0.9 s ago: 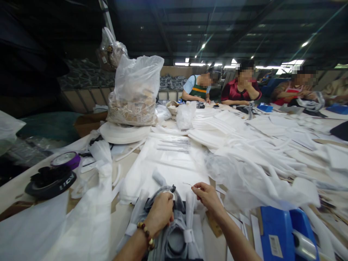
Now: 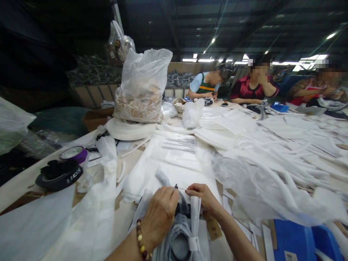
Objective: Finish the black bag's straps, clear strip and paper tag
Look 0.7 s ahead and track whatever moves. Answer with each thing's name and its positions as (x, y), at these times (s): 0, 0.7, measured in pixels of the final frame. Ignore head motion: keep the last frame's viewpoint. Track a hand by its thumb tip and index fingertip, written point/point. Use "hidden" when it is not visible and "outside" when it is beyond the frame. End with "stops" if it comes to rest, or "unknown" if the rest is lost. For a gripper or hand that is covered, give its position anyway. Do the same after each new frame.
left hand: (171, 198)/(178, 198) (178, 197)/(180, 205)
right hand: (187, 192)/(188, 195) (184, 201)/(183, 203)

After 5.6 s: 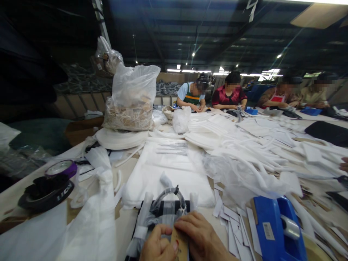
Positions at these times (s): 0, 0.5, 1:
brown paper tag with string: (180, 245) (190, 208) (185, 180)
black bag with gray wrapped straps: (162, 226) (173, 237) (175, 230)
right hand: (187, 234)/(175, 228) (188, 211)/(188, 219) (184, 189)/(186, 190)

